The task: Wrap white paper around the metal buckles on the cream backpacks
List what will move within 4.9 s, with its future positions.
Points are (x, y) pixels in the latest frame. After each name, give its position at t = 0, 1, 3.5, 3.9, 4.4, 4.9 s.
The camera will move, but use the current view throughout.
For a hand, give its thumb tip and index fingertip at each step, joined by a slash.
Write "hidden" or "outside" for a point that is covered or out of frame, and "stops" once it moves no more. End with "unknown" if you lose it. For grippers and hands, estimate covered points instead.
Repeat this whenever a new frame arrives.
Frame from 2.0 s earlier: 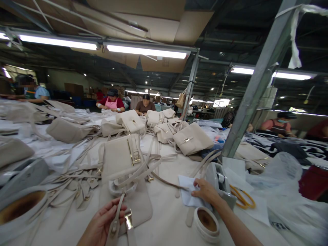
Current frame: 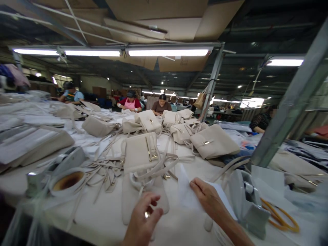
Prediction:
sheet of white wrapping paper: (188, 191) (173, 201) (154, 220) (147, 218) (145, 226) (142, 227)
left hand: (159, 211)/(158, 200) (160, 214)/(159, 217) (145, 206)/(143, 208) (148, 212)/(139, 215) (133, 205)/(129, 219) (139, 206)/(144, 212)
right hand: (191, 182)/(196, 192) (188, 181)/(191, 189) (154, 229)/(148, 226) (145, 215)/(139, 217) (144, 211)/(142, 207) (144, 213)/(142, 207)

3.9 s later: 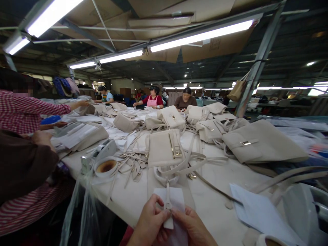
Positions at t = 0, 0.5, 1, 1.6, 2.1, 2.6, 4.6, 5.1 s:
sheet of white wrapping paper: (172, 212) (170, 218) (168, 218) (173, 215) (172, 212) (171, 210) (174, 211) (172, 209)
left hand: (173, 206)/(163, 207) (158, 196)/(155, 208) (164, 199)/(169, 205) (174, 197)/(175, 197) (169, 193)/(170, 191) (169, 200)/(171, 193) (172, 196)/(171, 192) (170, 191)/(168, 188)
right hand: (170, 209)/(164, 208) (169, 205)/(166, 200) (169, 206)/(167, 200) (173, 205)/(174, 190) (175, 210)/(178, 189) (182, 199)/(175, 199) (176, 212)/(174, 202) (173, 214)/(171, 198)

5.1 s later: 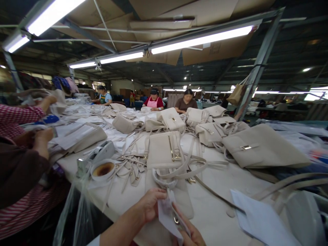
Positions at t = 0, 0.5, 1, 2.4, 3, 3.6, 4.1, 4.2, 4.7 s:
sheet of white wrapping paper: (171, 217) (165, 219) (167, 218) (161, 216) (163, 212) (165, 213) (165, 207) (165, 212) (163, 216)
left hand: (169, 198)/(167, 193) (169, 201)/(166, 190) (169, 198)/(168, 190) (161, 204)/(162, 201) (166, 215)/(165, 206) (160, 224)/(166, 217) (166, 227)/(169, 206) (163, 216)/(162, 200) (169, 210)/(166, 202)

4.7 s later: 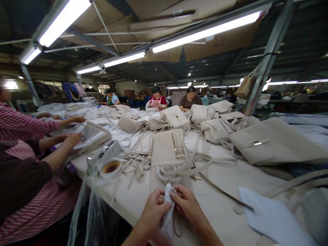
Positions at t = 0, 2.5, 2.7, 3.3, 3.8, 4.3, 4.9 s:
sheet of white wrapping paper: (168, 210) hidden (169, 199) (169, 204) (168, 202) (168, 202) (166, 205)
small piece of clear tape: hidden outside (319, 229) (180, 191) (169, 194) hidden hidden
right hand: (169, 192)/(172, 196) outside outside (181, 193)/(188, 203) (168, 191)/(176, 203) (168, 191)/(177, 201) (161, 189)/(163, 192)

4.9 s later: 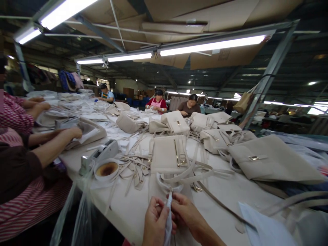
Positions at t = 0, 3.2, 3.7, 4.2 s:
cream backpack with gold buckles: (169, 176) (168, 169) hidden hidden
sheet of white wrapping paper: (169, 219) (175, 187) hidden hidden
left hand: (168, 204)/(163, 207) (172, 178)/(174, 178) unknown

